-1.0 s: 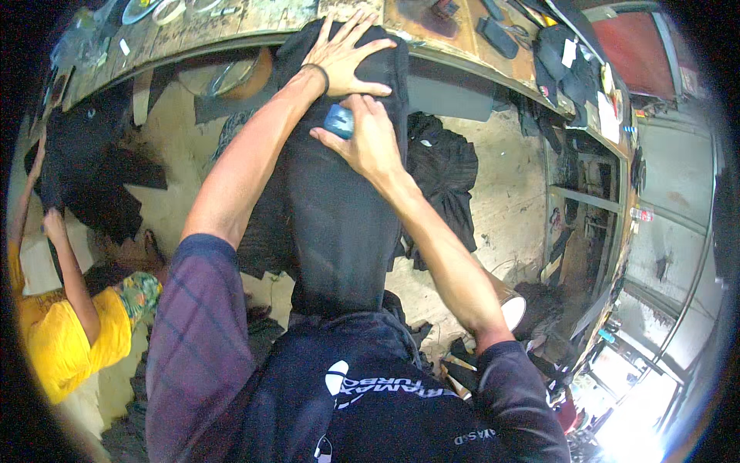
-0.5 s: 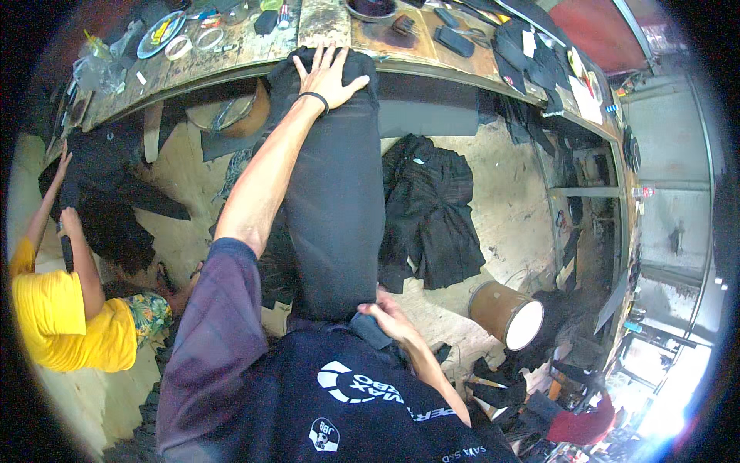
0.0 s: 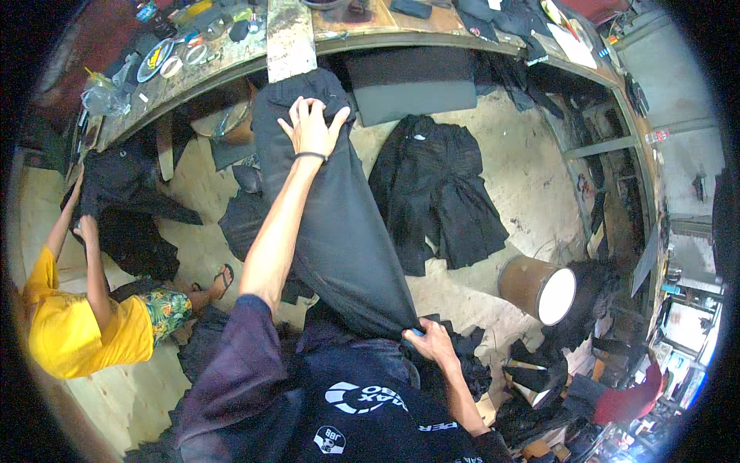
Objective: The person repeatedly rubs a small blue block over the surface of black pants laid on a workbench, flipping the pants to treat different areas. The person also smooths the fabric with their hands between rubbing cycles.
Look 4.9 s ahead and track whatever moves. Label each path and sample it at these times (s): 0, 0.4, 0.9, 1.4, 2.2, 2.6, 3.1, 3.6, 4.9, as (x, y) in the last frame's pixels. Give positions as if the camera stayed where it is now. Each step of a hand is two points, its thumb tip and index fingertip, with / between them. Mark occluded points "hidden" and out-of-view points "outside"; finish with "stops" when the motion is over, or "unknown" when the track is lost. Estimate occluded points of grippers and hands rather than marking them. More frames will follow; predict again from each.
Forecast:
black garment with printed logo: (333, 214) (329, 217) (315, 224) (315, 177) (313, 172) (303, 152) (306, 159) (308, 147) (319, 149)
small blue block: (415, 335) (404, 322) (398, 276) (325, 134) (332, 124) (298, 178) (303, 240) (300, 179) (338, 253)
left hand: (347, 118)/(324, 108) (333, 178)/(314, 186) (254, 205)/(248, 204) (277, 117)/(249, 123) (315, 114)/(259, 101) (327, 98)/(297, 58) (329, 88)/(298, 57) (323, 83)/(291, 58) (310, 95)/(278, 99)
right hand: (404, 335)/(415, 325) (392, 322)/(407, 313) (385, 255)/(399, 218) (306, 119)/(329, 90) (323, 102)/(340, 93) (289, 192)/(294, 162) (295, 244)/(287, 218) (299, 217)/(295, 190) (338, 263)/(320, 238)

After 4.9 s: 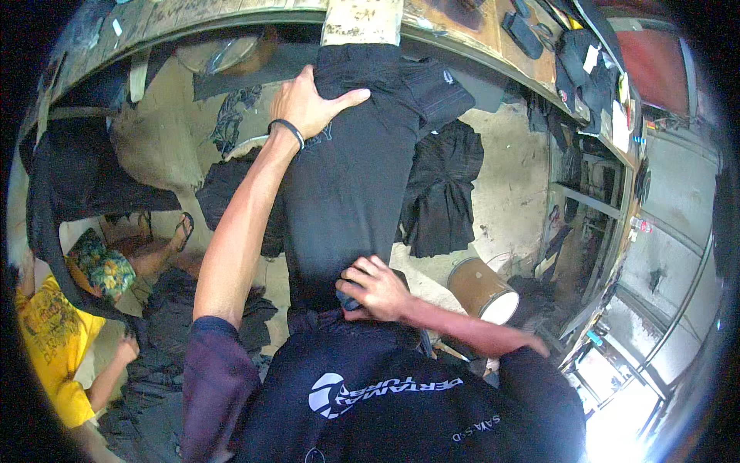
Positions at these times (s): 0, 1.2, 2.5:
small blue block: (348, 297) (367, 123) (365, 246)
left hand: (364, 100)/(309, 73) (364, 78)/(316, 57) (389, 115)/(370, 50)
right hand: (347, 307)/(331, 276) (357, 143)/(370, 115) (348, 255)/(366, 232)

